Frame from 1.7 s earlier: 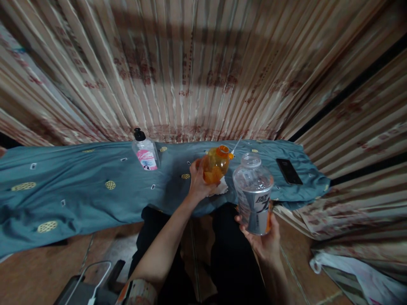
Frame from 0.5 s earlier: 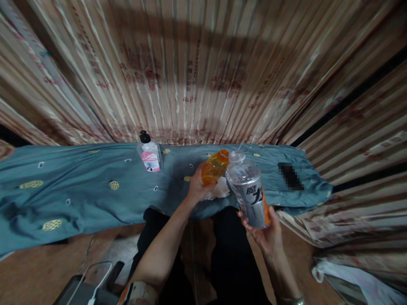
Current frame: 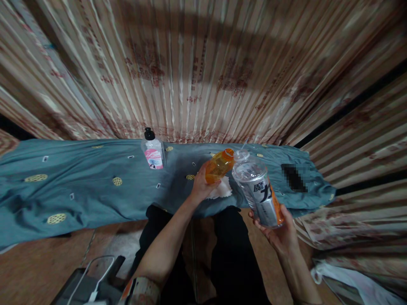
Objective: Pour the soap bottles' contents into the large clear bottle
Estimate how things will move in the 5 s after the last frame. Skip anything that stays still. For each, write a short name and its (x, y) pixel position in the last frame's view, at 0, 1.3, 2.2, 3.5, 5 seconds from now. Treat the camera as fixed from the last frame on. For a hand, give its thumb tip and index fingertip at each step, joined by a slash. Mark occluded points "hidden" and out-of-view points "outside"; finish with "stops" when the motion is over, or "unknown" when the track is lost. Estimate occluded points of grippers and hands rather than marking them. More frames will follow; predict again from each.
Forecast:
large clear bottle with silver and orange label: (258, 191) (269, 198) (270, 199) (272, 200) (274, 200)
right hand: (279, 204)/(262, 199) (288, 230)/(285, 210) (290, 234)/(288, 211) (297, 237)/(290, 212) (300, 242)/(290, 218)

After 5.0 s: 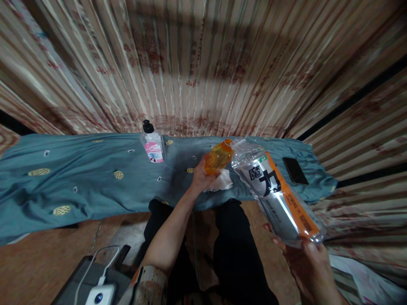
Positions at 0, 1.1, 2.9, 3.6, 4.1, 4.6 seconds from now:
right hand: (299, 232)/(289, 210) (297, 234)/(289, 210) (297, 233)/(290, 210) (298, 233)/(292, 210) (300, 234)/(294, 212) (303, 235)/(297, 212)

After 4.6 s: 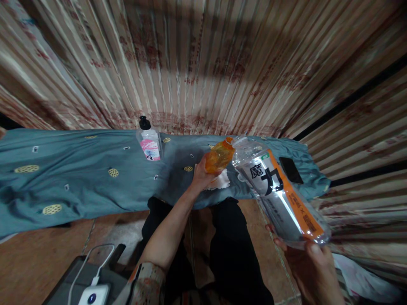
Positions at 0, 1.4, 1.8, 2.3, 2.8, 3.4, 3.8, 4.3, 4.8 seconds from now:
right hand: (300, 234)/(293, 211) (307, 240)/(295, 219) (308, 240)/(295, 222) (305, 239)/(292, 223) (304, 239)/(292, 222) (304, 239)/(292, 222) (303, 239)/(293, 220) (301, 240)/(291, 222) (301, 240)/(290, 222)

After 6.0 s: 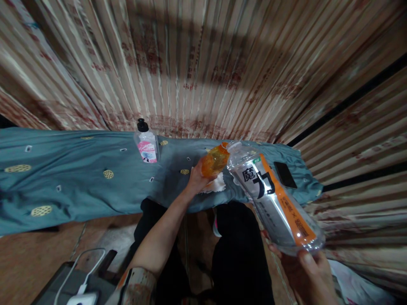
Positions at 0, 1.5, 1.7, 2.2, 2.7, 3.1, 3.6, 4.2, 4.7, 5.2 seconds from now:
right hand: (293, 242)/(286, 225) (292, 241)/(286, 224) (292, 241)/(286, 224) (292, 241)/(286, 222) (292, 240)/(286, 225) (291, 240)/(286, 225) (292, 241)/(284, 223) (284, 242)/(279, 225) stops

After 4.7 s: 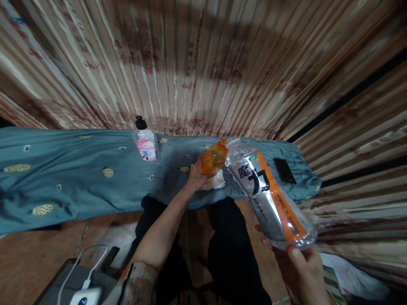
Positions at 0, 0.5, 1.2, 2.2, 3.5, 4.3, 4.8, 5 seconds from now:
right hand: (283, 237)/(279, 219) (281, 239)/(280, 222) (281, 238)/(285, 213) (283, 238)/(288, 213) stops

